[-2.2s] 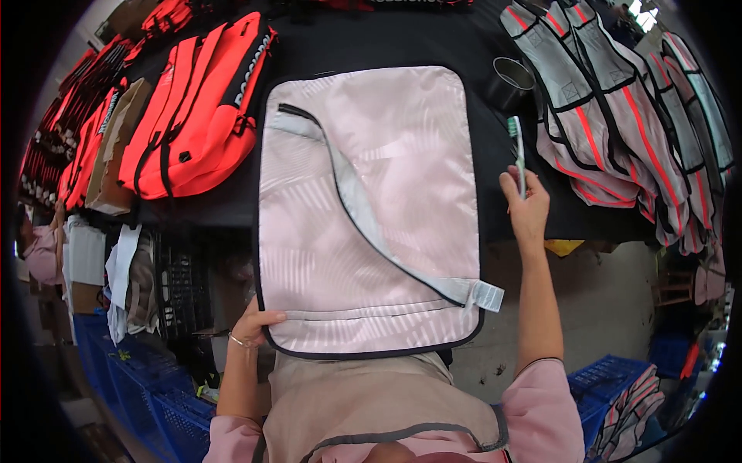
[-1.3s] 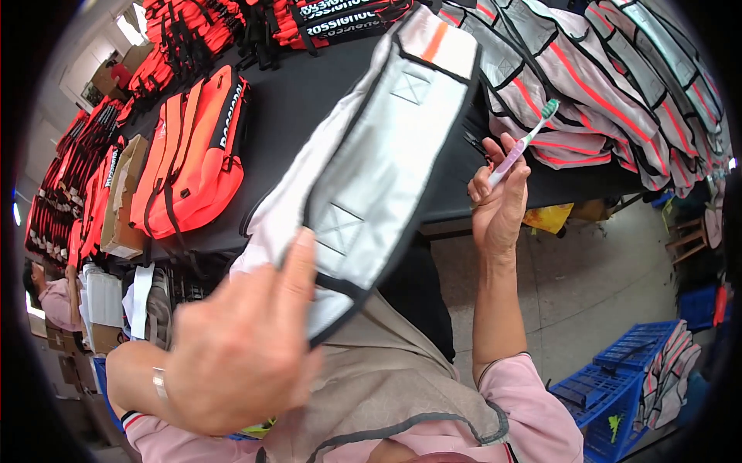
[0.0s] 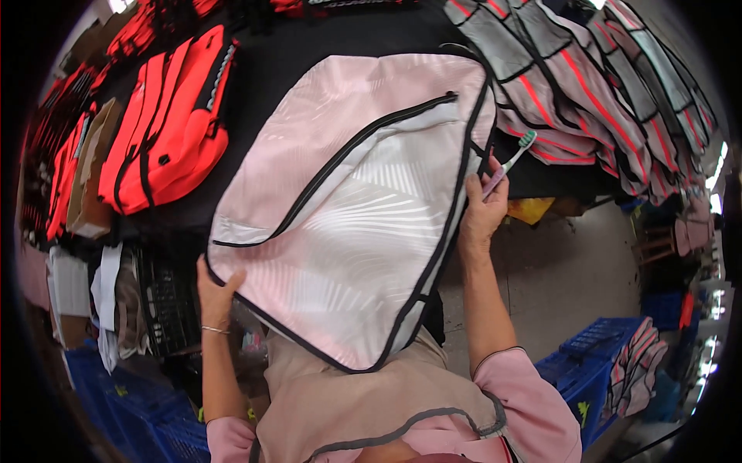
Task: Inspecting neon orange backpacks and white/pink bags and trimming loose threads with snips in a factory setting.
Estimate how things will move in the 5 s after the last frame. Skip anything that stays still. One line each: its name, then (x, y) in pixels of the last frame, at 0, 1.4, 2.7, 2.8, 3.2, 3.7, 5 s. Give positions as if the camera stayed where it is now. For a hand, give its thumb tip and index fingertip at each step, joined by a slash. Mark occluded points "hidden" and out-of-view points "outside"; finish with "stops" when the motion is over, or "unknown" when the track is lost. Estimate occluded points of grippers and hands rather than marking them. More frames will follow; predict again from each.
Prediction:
pink and white inside-out backpack: (354, 208) (362, 204) (343, 211) (343, 211) (343, 211) (350, 219) (341, 231)
toothbrush with green bristles: (508, 166) (467, 56) (304, 166) (300, 160) (308, 177) (327, 195) (407, 219)
left hand: (244, 274)/(209, 250) (226, 187)/(207, 159) (270, 170)/(269, 145) (271, 171)/(270, 147) (264, 170)/(263, 146) (270, 200)/(276, 197) (265, 243)/(276, 235)
right hand: (470, 176)/(490, 159) (478, 54)/(478, 55) (335, 201)/(318, 172) (326, 194)/(311, 166) (342, 206)/(322, 181) (377, 207)/(348, 192) (452, 226)/(420, 213)

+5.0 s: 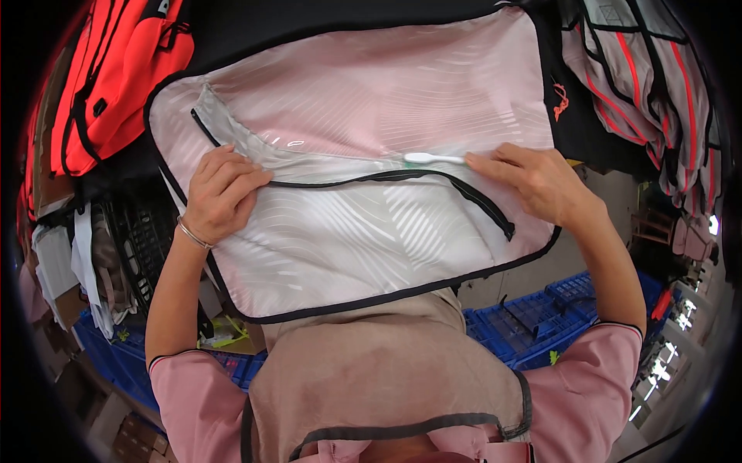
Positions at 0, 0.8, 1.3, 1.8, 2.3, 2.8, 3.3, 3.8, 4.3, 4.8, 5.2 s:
pink and white inside-out backpack: (359, 168) (389, 171) (400, 171) (405, 184) (397, 174) (389, 162) (385, 148) (362, 150) (333, 180) (335, 169) (333, 168)
toothbrush with green bristles: (450, 160) (476, 188) (482, 202) (493, 253) (479, 235) (470, 264) (592, 144) (590, 135) (589, 127) (587, 119) (587, 119)
black thread snips with orange cord: (554, 83) (554, 83) (554, 83) (554, 83) (554, 83) (554, 83) (554, 83) (554, 83) (574, 99) (424, 75) (313, 78)
left hand: (251, 183)/(266, 174) (363, 183)/(382, 178) (428, 219)/(449, 220) (437, 227)/(468, 216) (437, 262)/(453, 249) (428, 253)/(440, 246) (429, 256)/(433, 240) (443, 273)/(446, 250) (174, 165)/(167, 146) (218, 108)/(215, 96) (233, 103)/(215, 95)
right hand: (505, 181)/(472, 158) (516, 223)/(496, 195) (512, 245)/(501, 216) (518, 292)/(508, 259) (493, 287)/(496, 252) (482, 318)/(489, 282) (588, 176)/(597, 153) (555, 81)/(559, 71) (565, 103)/(573, 91) (426, 77)/(424, 43) (326, 87)/(324, 66)

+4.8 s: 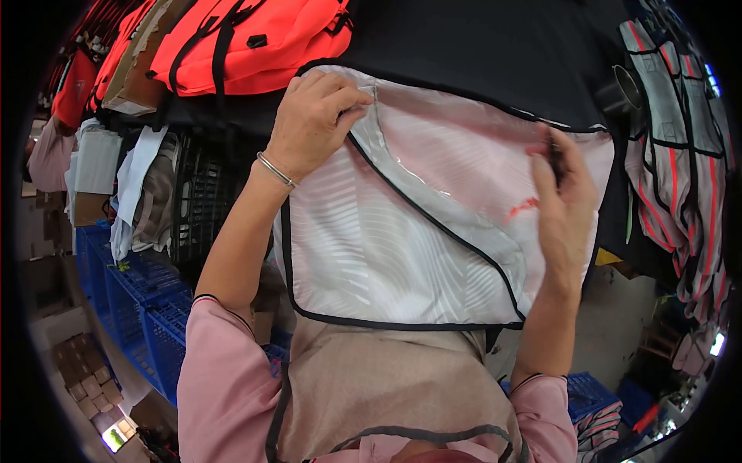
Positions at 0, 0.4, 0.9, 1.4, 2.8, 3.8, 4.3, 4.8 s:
pink and white inside-out backpack: (438, 203) (434, 201) (435, 199) (432, 201) (413, 217) (503, 213) (494, 100) (506, 167)
black thread snips with orange cord: (554, 156) (477, 128) (450, 114) (411, 110) (626, 132) hidden hidden (614, 133)
left hand: (361, 110)/(365, 98) (372, 111)/(361, 97) (369, 111)/(367, 106) (359, 123)/(357, 115) (221, 284)/(236, 277) (411, 183)/(433, 167) (319, 176)/(329, 141) (226, 215)/(249, 224)
right hand: (539, 155)/(542, 130) (466, 135)/(465, 117) (441, 125)/(448, 99) (419, 123)/(426, 101) (614, 133)/(614, 133) (456, 117)/(441, 18) unknown

